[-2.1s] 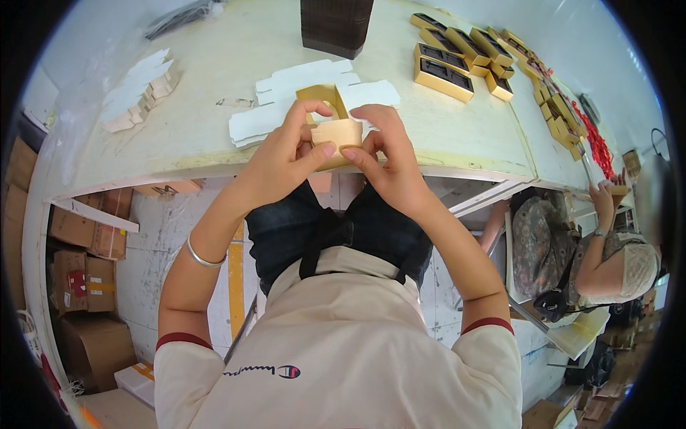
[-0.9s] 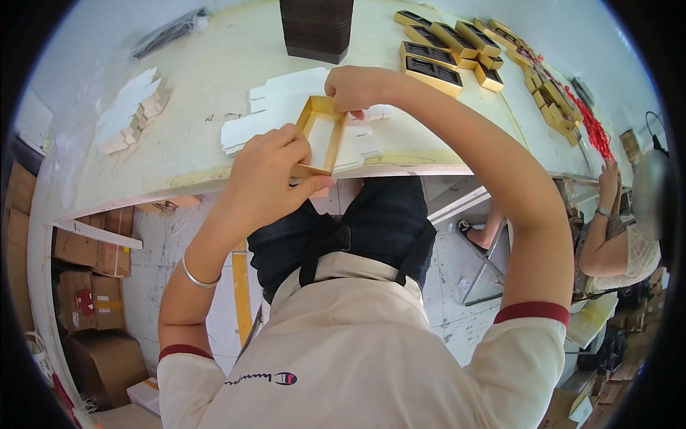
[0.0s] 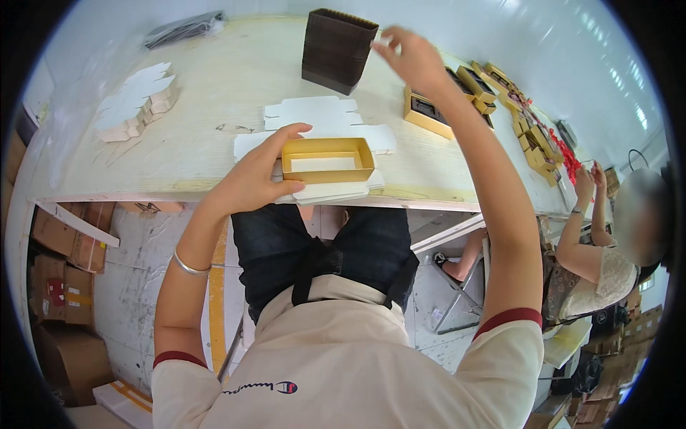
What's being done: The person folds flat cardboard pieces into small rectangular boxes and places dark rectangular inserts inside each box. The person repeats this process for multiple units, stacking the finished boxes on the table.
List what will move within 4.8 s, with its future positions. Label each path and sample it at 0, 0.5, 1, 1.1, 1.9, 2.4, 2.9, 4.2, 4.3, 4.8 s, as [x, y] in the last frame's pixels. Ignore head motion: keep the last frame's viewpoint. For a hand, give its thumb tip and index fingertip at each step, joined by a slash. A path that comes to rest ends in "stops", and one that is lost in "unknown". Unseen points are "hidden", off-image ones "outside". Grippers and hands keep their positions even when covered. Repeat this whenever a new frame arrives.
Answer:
gold cardboard box: [328, 161] [324, 158] [323, 156] [322, 159] [344, 189] [334, 181] [339, 184] [343, 179] [342, 180] [334, 186]
dark plastic insert: hidden hidden outside [362, 19] [362, 167] [387, 162] [337, 162] [342, 157] [340, 159] [331, 159]
left hand: [304, 187]/[308, 130] [310, 180]/[297, 126] [311, 179]/[298, 128] [309, 182]/[298, 127] [325, 194]/[331, 138] [321, 191]/[331, 132] [306, 183]/[331, 138] [333, 188]/[331, 130] [328, 184]/[332, 128] [323, 190]/[329, 127]
right hand: [368, 49]/[379, 43] [359, 26]/[364, 27] outside/[378, 2] [393, 11]/[386, 21] [405, 134]/[384, 125] [415, 181]/[407, 134] [357, 173]/[362, 144] [360, 173]/[342, 155] [364, 168]/[343, 154] [343, 178]/[329, 163]

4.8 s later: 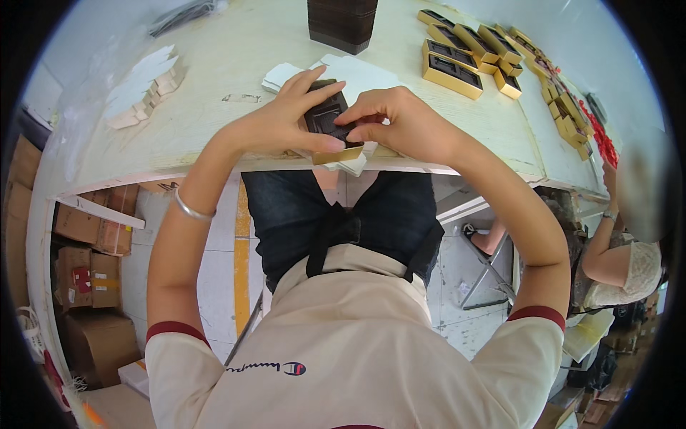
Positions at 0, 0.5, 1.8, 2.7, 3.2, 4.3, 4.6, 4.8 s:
gold cardboard box: [336, 145] [324, 134] [321, 122] [474, 94] [474, 76] stops
dark plastic insert: [330, 115] [322, 117] [323, 107] [479, 89] [477, 69] stops
stack of flat white cardboard blanks: [354, 80] [354, 80] [354, 80] [349, 112] [334, 111] [345, 86] stops
left hand: [334, 153]/[339, 87] [337, 163]/[342, 94] [310, 158]/[311, 116] [338, 176]/[340, 131] [359, 202]/[354, 145] [320, 170]/[320, 140] [328, 142]/[318, 132] [332, 112]/[320, 115]
right hand: [354, 139]/[338, 124] [343, 137]/[332, 128] [341, 165]/[331, 129] [469, 100]/[479, 100] [371, 184]/[367, 131] [379, 170]/[378, 137] [376, 143]/[376, 131] [383, 112]/[385, 108]

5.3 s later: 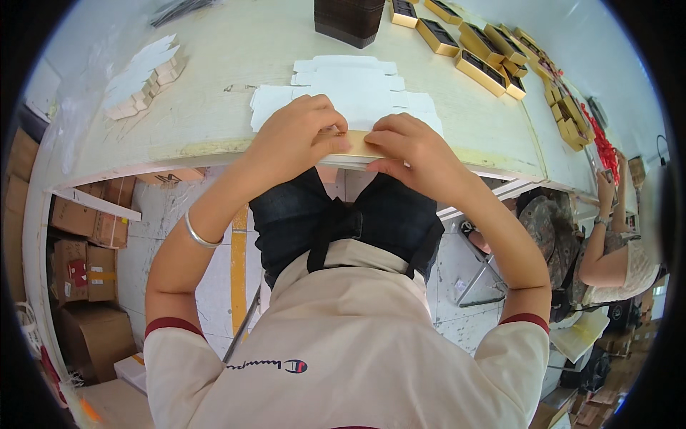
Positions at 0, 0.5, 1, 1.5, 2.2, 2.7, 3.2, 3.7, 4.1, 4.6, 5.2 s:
gold cardboard box: [352, 113] [352, 108] [369, 66] [354, 97] [353, 120] [353, 118] [339, 128] [350, 131] [347, 125] [347, 124] [346, 111]
left hand: [341, 147]/[336, 132] [346, 136]/[333, 128] [355, 101]/[340, 69] [328, 87]/[320, 94] [335, 164]/[342, 148] [337, 116]/[332, 110] [322, 110]/[331, 97] [327, 159]/[341, 141] [351, 162]/[353, 143] [355, 149]/[344, 146] [354, 149]/[346, 142]
right hand: [375, 164]/[375, 147] [372, 142]/[372, 134] [388, 76]/[392, 82] [429, 153]/[412, 125] [365, 131]/[370, 117] [363, 133]/[362, 128] [348, 167]/[345, 151] [367, 164]/[375, 143] [352, 162]/[337, 122] [372, 173]/[363, 141] [362, 149]/[355, 135]

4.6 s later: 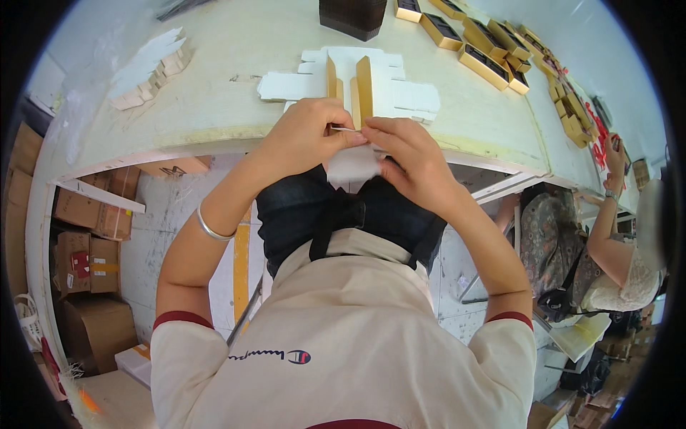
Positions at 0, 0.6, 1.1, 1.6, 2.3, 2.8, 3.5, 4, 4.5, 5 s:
gold cardboard box: [349, 113] [348, 100] [357, 84] [353, 116] [350, 106] [345, 102] [341, 95] [342, 106] [343, 95] [351, 92]
left hand: [357, 137]/[347, 135] [357, 137]/[348, 130] [317, 115]/[323, 98] [334, 154]/[331, 127] [355, 145]/[346, 135] [344, 112]/[347, 104] [350, 138]/[340, 134] [342, 72]/[346, 65] [316, 105]/[328, 73] [333, 121]/[324, 76]
right hand: [374, 162]/[365, 128] [364, 137]/[358, 124] [400, 99]/[402, 92] [407, 143]/[384, 118] [377, 156]/[366, 125] [364, 125]/[371, 100] [360, 140]/[356, 129] [361, 144]/[359, 133] [401, 115]/[393, 109] outside

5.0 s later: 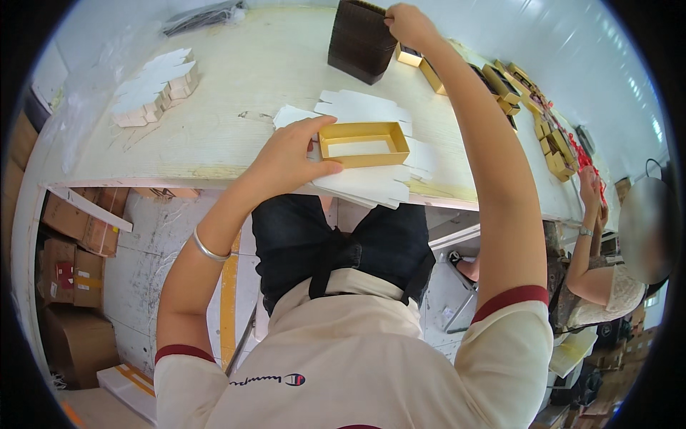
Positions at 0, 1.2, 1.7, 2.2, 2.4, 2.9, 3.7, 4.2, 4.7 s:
gold cardboard box: [363, 145] [359, 164] [373, 170] [371, 169] [372, 167] [399, 138] [478, 126] stops
dark plastic insert: hidden [372, 143] [374, 150] [373, 149] [373, 153] [406, 125] [482, 120] stops
gold cardboard box: hidden hidden hidden hidden hidden [358, 150] [359, 158] [358, 160] [375, 162]
left hand: [340, 167]/[333, 121] [328, 163]/[346, 119] [382, 186]/[368, 122] [371, 168]/[374, 130] [367, 180]/[379, 133] [350, 154]/[348, 98] [336, 210]/[330, 173] [335, 206]/[332, 182] [353, 163]/[340, 159]
right hand: [380, 20]/[388, 19] [412, 132]/[402, 123] [405, 164]/[389, 147] [390, 180]/[387, 154] [381, 203]/[384, 156] [426, 160]/[425, 143] [403, 212]/[390, 179] [399, 212]/[391, 176] [408, 169]/[410, 157]

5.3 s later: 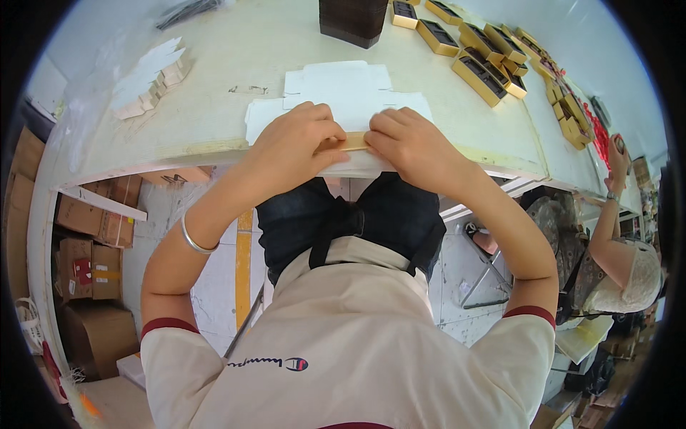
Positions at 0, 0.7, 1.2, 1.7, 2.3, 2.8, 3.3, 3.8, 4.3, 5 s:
gold cardboard box: [345, 116] [379, 62] [356, 162] [351, 147] [346, 143] [346, 149] [342, 139] [349, 132] [354, 133] [344, 119]
left hand: [342, 152]/[337, 145] [335, 84]/[334, 69] [351, 109]/[364, 98] [352, 114]/[369, 103] [341, 117]/[353, 117] [347, 134]/[353, 131] [345, 144]/[346, 120] [348, 136]/[349, 114] [300, 192]/[340, 137] [348, 150]/[333, 139]
right hand: [381, 152]/[380, 146] [352, 142]/[346, 108] [396, 187]/[401, 175] [374, 165]/[377, 145] [368, 183]/[365, 165] [360, 175]/[362, 169] [364, 139]/[368, 131] [388, 126]/[380, 98] [388, 166]/[378, 148] [356, 154]/[347, 125]

